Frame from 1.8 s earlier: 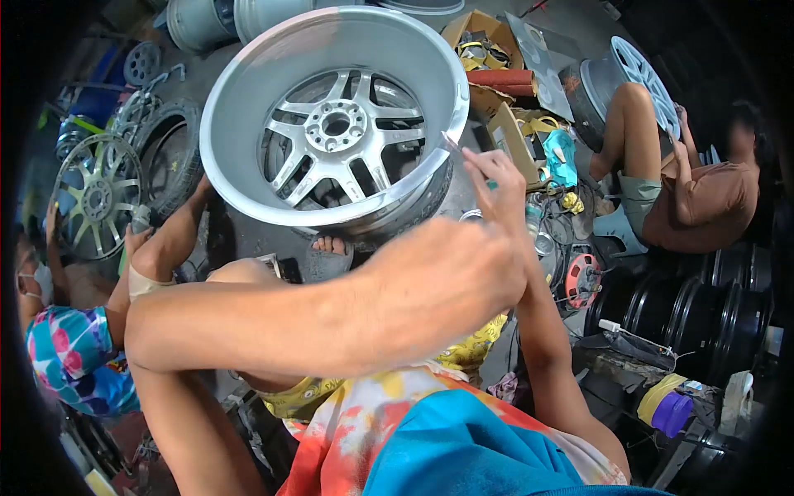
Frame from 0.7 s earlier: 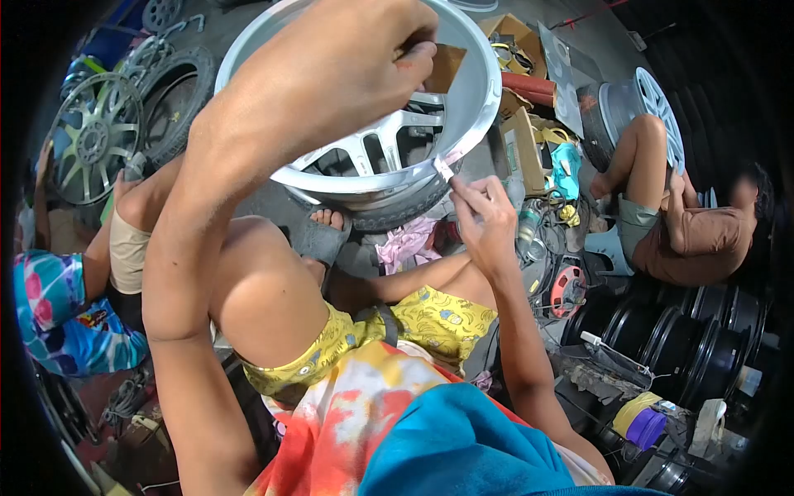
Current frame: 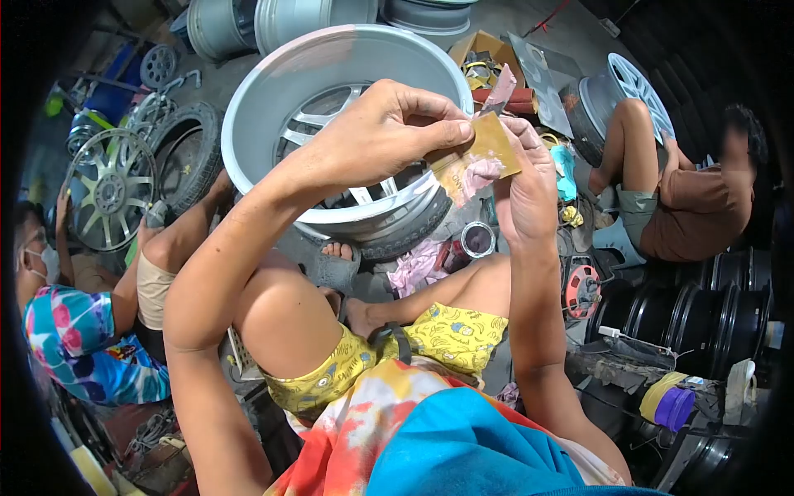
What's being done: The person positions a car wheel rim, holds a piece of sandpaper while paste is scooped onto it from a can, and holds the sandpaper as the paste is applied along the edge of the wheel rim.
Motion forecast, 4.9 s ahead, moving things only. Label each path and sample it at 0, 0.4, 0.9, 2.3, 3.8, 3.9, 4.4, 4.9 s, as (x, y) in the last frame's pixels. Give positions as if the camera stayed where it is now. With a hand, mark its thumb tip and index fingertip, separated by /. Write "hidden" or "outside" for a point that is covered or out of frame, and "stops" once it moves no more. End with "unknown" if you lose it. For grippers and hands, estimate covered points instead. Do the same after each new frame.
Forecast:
tan sandpaper piece with pink paste: (474, 157) (443, 109) (431, 96) (439, 111) (424, 115) (422, 116) (408, 107) (401, 121)
thin metal putty blade: (499, 94) (449, 44) (432, 41) (446, 46) (436, 59) (430, 58) (408, 59) (406, 79)
left hand: (469, 133)/(466, 141) (434, 87)/(437, 95) (419, 68)/(424, 80) (431, 82)/(441, 91) (417, 88)/(418, 101) (416, 92)/(420, 106) (395, 87)/(398, 89) (388, 100)/(391, 107)
right hand: (501, 123)/(493, 117) (483, 151)/(476, 132) (450, 195)/(431, 173) (409, 217)/(385, 199) (406, 233)/(385, 207) (425, 224)/(405, 198) (444, 210)/(431, 183) (484, 184)/(468, 154)

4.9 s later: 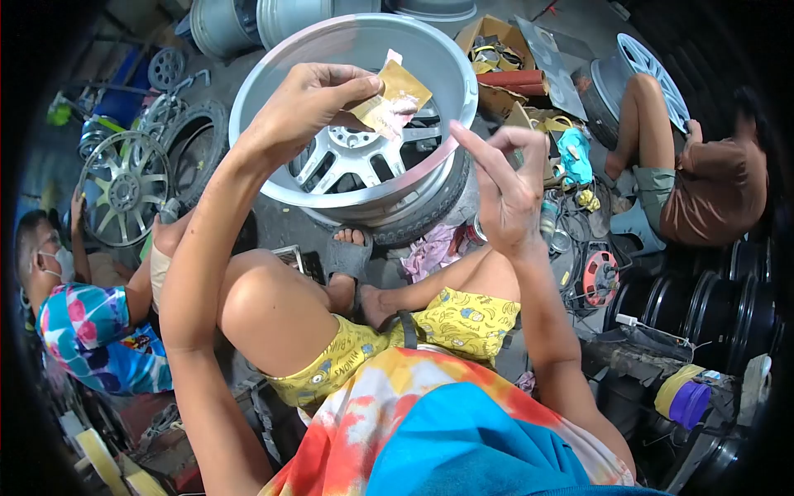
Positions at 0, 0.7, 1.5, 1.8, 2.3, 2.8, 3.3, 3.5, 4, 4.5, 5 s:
tan sandpaper piece with pink paste: (392, 100) (373, 89) (392, 74) (390, 76) (396, 80) (381, 78) (394, 76) (400, 81) (381, 79) (387, 81) (373, 76)
thin metal putty blade: (393, 58) (377, 55) (393, 34) (389, 33) (391, 31) (379, 34) (393, 32) (398, 34) (377, 33) (384, 34) (366, 34)
left hand: (375, 80)/(382, 88) (359, 72)/(368, 80) (374, 54)/(384, 63) (372, 55)/(381, 64) (373, 58)/(382, 63) (367, 59)/(375, 67) (379, 58)/(387, 64) (386, 60)/(393, 68) (365, 57)/(372, 65) (370, 59)/(377, 68) (357, 58)/(366, 65)
right hand: (481, 159)/(459, 127) (468, 151)/(445, 132) (494, 114)/(471, 100) (488, 119)/(465, 108) (493, 115)/(467, 104) (496, 121)/(468, 106) (494, 99)/(470, 87) (490, 100)/(466, 91) (486, 120)/(461, 110) (491, 109)/(464, 101) (490, 104)/(467, 94)

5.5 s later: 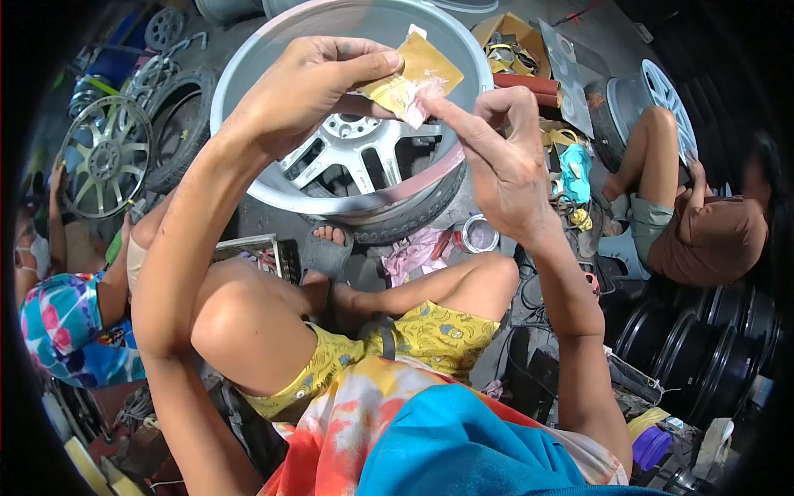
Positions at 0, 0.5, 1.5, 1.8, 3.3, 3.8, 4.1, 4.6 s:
tan sandpaper piece with pink paste: (414, 78) (396, 57) (378, 66) (389, 77) (384, 80) (377, 83) (381, 88) (389, 95)
thin metal putty blade: (417, 31) (396, 6) (390, 14) (388, 17) hidden (373, 27) (379, 29) (394, 33)
left hand: (393, 57)/(405, 67) (376, 31)/(387, 38) (360, 41)/(369, 48) (366, 48)/(375, 54) (369, 48)/(379, 61) (360, 48)/(374, 56) (369, 52)/(380, 67) (376, 63)/(383, 76)
right hand: (468, 137)/(433, 103) (517, 110)/(497, 93) (510, 124)/(486, 106) (511, 109)/(488, 90) (509, 108)/(481, 90) (514, 102)/(487, 87) (502, 92)/(477, 83) (487, 151)/(460, 143)

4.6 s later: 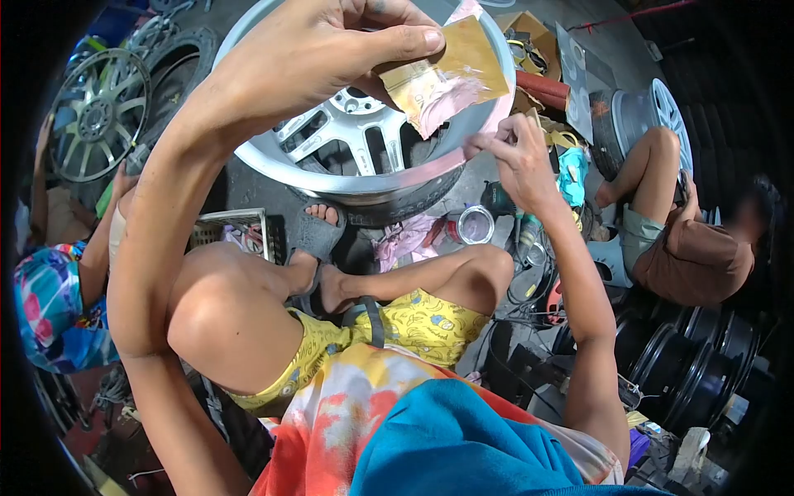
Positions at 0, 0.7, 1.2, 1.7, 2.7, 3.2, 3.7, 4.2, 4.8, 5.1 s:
tan sandpaper piece with pink paste: (445, 74) (462, 80) (449, 84) (449, 86) (451, 91) (470, 101) (499, 99) (528, 116) (525, 116) (549, 105)
thin metal putty blade: (465, 11) (492, 18) (485, 21) (488, 30) (489, 33) (495, 46) (519, 46) (563, 55) (557, 56) (575, 52)
left hand: (442, 37)/(438, 53) (456, 45)/(447, 49) (451, 46)/(443, 59) (454, 44)/(443, 56) (456, 50)/(445, 63) (472, 69)/(460, 77) (509, 71)/(489, 73) (545, 89)/(517, 79) (537, 86)/(511, 75) (561, 73)/(539, 87)
right hand: (504, 147)/(479, 134) (509, 151)/(489, 125) (499, 173)/(485, 144) (506, 142)/(508, 115) (518, 122)/(514, 96) (521, 186)/(520, 156) (523, 204)/(512, 176) (477, 190)/(472, 159) (518, 149)/(504, 122) (454, 201)/(435, 172)

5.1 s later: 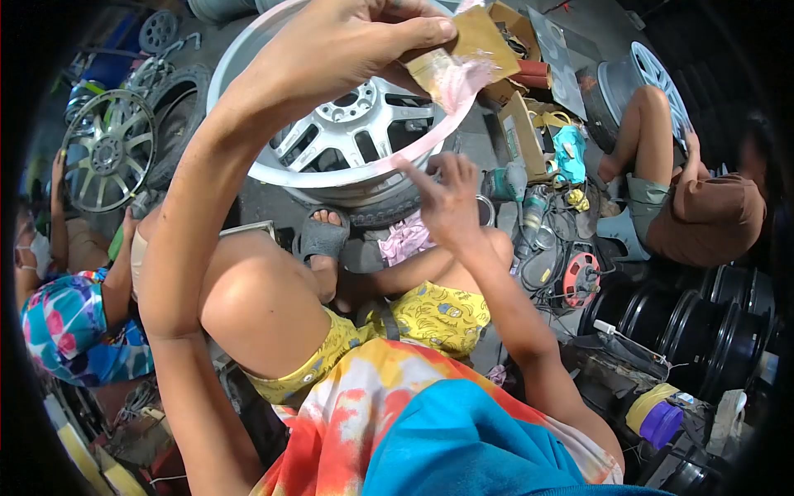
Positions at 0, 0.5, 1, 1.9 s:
tan sandpaper piece with pink paste: (463, 57) (455, 46) (461, 51) (429, 28)
thin metal putty blade: (470, 5) outside outside outside
left hand: (458, 25)/(454, 46) outside/(468, 30) (456, 13)/(461, 26) outside/(437, 11)
right hand: (435, 181)/(409, 155) (492, 111)/(482, 101) (461, 138)/(436, 121) (506, 75)/(479, 57)

